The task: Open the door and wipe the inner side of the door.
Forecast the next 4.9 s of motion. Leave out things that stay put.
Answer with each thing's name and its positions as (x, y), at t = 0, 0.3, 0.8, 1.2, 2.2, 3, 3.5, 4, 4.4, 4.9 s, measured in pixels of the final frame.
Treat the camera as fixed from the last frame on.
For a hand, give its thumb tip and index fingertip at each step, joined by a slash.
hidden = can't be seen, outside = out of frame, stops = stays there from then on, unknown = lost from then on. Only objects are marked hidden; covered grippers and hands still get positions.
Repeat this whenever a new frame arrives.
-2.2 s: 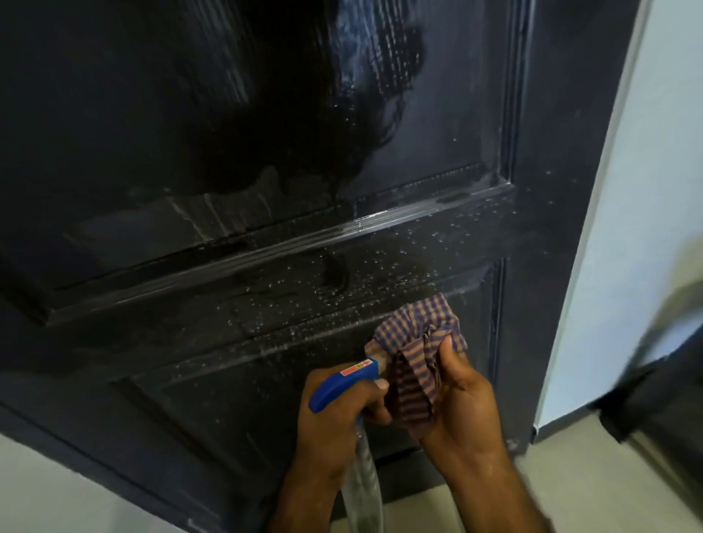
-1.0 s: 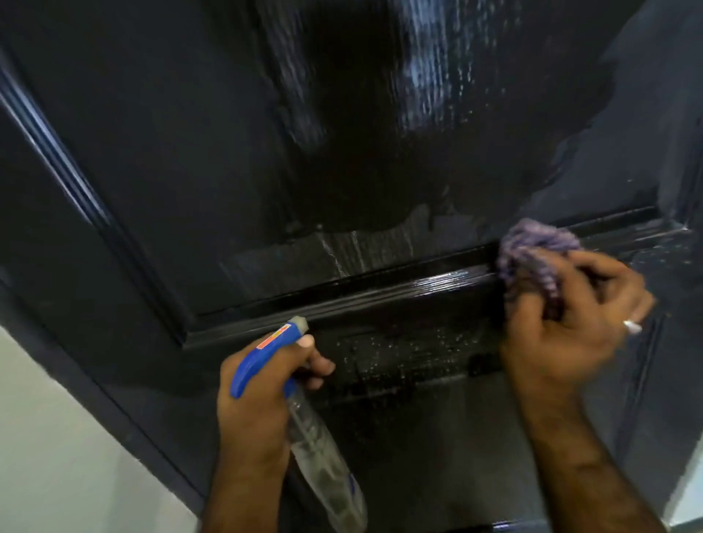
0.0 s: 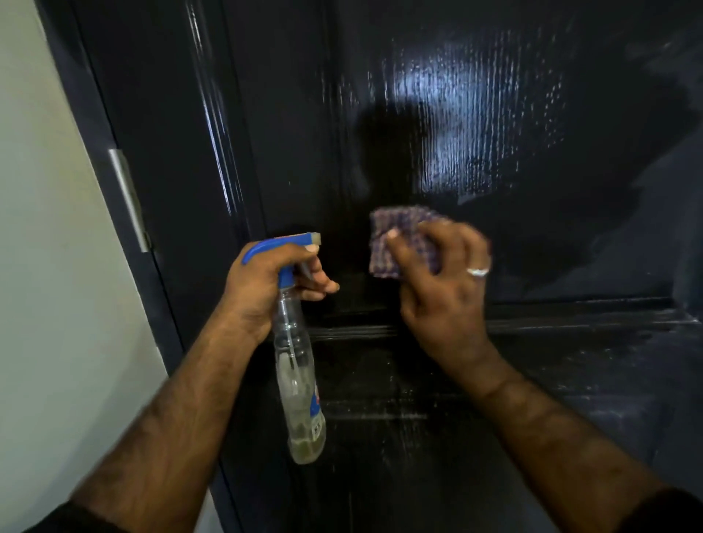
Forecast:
clear spray bottle with blue trigger head: (294, 357) (281, 356) (261, 374) (274, 385) (514, 376) (624, 334) (694, 352) (667, 351) (626, 394) (626, 380)
purple checkered cloth: (404, 240) (411, 287) (393, 293) (360, 287) (614, 249) (675, 167) outside outside outside outside
left hand: (314, 250)/(320, 268) (299, 254)/(306, 272) (280, 270)/(286, 287) (299, 280)/(304, 298) (534, 267)/(556, 287) (657, 196)/(669, 216) outside (687, 230)/(698, 258) (634, 294)/(655, 319) (633, 276)/(654, 304)
right hand: (418, 267)/(403, 232) (431, 298)/(408, 263) (422, 316)/(389, 279) (395, 317)/(361, 273) (589, 284)/(610, 235) (678, 208)/(702, 144) outside outside outside (695, 228)/outside

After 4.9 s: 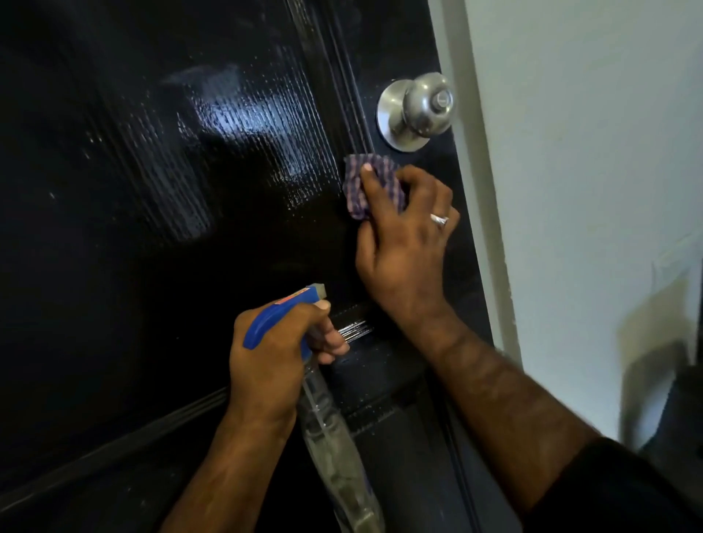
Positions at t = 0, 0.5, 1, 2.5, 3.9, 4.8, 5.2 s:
clear spray bottle with blue trigger head: (326, 429) (331, 416) (315, 452) outside outside outside outside
purple checkered cloth: (373, 187) (373, 207) (393, 270) (380, 373) (172, 481) outside outside
left hand: (321, 303)/(336, 330) (328, 294)/(341, 319) (305, 331)/(318, 357) (229, 467)/(246, 484) outside outside outside
right hand: (375, 231)/(379, 181) (378, 234)/(382, 198) (398, 297)/(399, 272) (397, 393)/(375, 354) (163, 527)/(158, 468) outside outside

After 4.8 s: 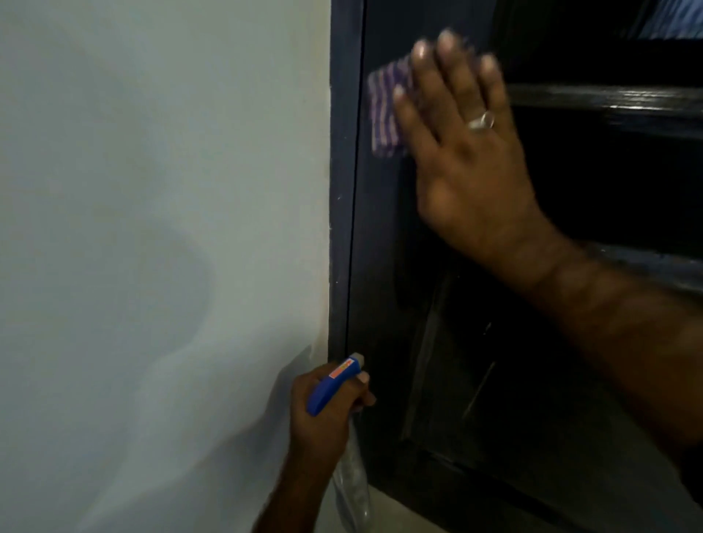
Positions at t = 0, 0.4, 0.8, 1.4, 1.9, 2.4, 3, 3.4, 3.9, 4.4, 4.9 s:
clear spray bottle with blue trigger head: (348, 456) (338, 440) (342, 470) outside (329, 532) (330, 531) (341, 518) (332, 532) outside outside outside
purple checkered cloth: (401, 104) (357, 223) (351, 292) (346, 364) (342, 408) (358, 406) (344, 452) (376, 423) (343, 455) (408, 465) (430, 466)
left hand: (358, 376)/(362, 384) (344, 354)/(349, 368) (338, 395)/(344, 405) (344, 460)/(343, 462) (341, 468)/(339, 476) (335, 480)/(335, 493) (350, 495)/(356, 495) (334, 488)/(341, 492) (327, 499)/(332, 505) (360, 513)/(365, 518) (380, 518)/(380, 525)
right hand: (425, 182)/(402, 120) (405, 221)/(371, 174) (388, 402)/(351, 375) (384, 442)/(349, 417) (374, 440)/(352, 407) (379, 443)/(363, 411) (374, 479)/(353, 452) (399, 454)/(386, 423) (361, 470)/(347, 441) (430, 495)/(417, 462) (457, 482)/(447, 458)

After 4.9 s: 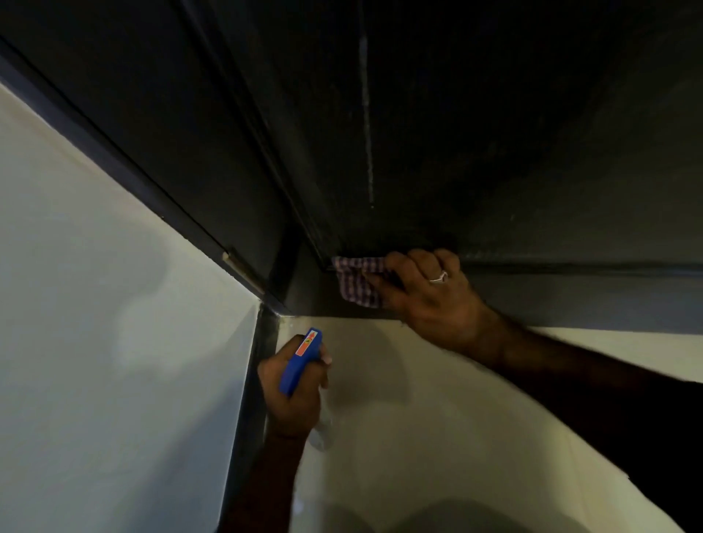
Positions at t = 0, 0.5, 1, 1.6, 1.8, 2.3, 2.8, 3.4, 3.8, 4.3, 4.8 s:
clear spray bottle with blue trigger head: (311, 390) (320, 395) (334, 391) (385, 339) (365, 363) (374, 361) (396, 359) (431, 354) (461, 344) (491, 338) (524, 335)
purple checkered cloth: (362, 279) (408, 339) (404, 355) (489, 322) (466, 308) (446, 322) (457, 326) (502, 328) (541, 297) (603, 268) (681, 279)
left hand: (317, 357)/(323, 362) (334, 366)/(322, 363) (349, 361)/(336, 356) (414, 328)/(400, 339) (403, 325)/(392, 330) (393, 309)/(393, 321) (418, 318)/(415, 327) (477, 316)/(453, 320) (500, 307)/(478, 310) (534, 303)/(509, 306) (574, 296)/(545, 299)
right hand: (398, 282)/(381, 261) (428, 318)/(429, 302) (392, 371)/(396, 343) (513, 325)/(517, 318) (468, 307)/(477, 302) (443, 314)/(444, 311) (463, 327)/(464, 317) (505, 323)/(509, 321) (543, 303)/(560, 292) (569, 287)/(574, 275) (659, 275)/(653, 272)

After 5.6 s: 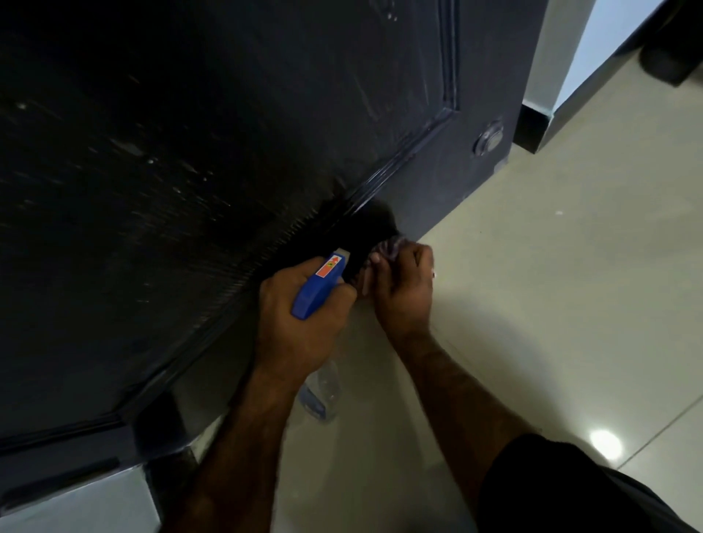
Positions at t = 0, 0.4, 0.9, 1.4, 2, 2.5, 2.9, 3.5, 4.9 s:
clear spray bottle with blue trigger head: (319, 357) (328, 345) (347, 322) (372, 305) (401, 282) (416, 256) (408, 274) (313, 364) (250, 404)
purple checkered cloth: (380, 257) (358, 208) (397, 157) (446, 113) (432, 116) (508, 132) (504, 114) (412, 153) (293, 219)
left hand: (343, 280)/(332, 300) (340, 287)/(335, 302) (358, 253)/(356, 268) (387, 230)/(381, 247) (418, 206)/(407, 227) (455, 159)/(443, 184) (435, 178)/(426, 201) (288, 292)/(276, 288) (225, 330)/(223, 321)
right hand: (379, 255)/(385, 252) (355, 208)/(369, 204) (405, 169)/(408, 162) (441, 142)/(448, 114) (430, 146)/(439, 122) (511, 122)/(499, 120) (489, 116)/(493, 122) (405, 152)/(416, 133) (297, 221)/(303, 199)

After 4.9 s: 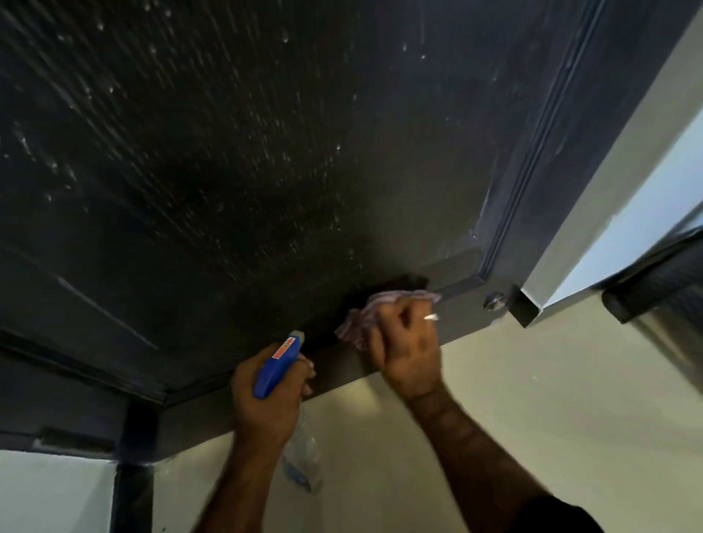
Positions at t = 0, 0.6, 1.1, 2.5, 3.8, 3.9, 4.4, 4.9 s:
clear spray bottle with blue trigger head: (297, 426) (235, 488) (149, 503) outside outside outside outside hidden
purple checkered cloth: (379, 311) (278, 344) (63, 330) (61, 351) outside outside outside outside
left hand: (303, 364)/(299, 358) (225, 419)/(213, 416) (115, 440)/(105, 439) outside unknown
right hand: (382, 313)/(389, 302) (266, 363)/(266, 345) (63, 376)/(39, 350) (106, 371)/(78, 359) outside outside outside outside

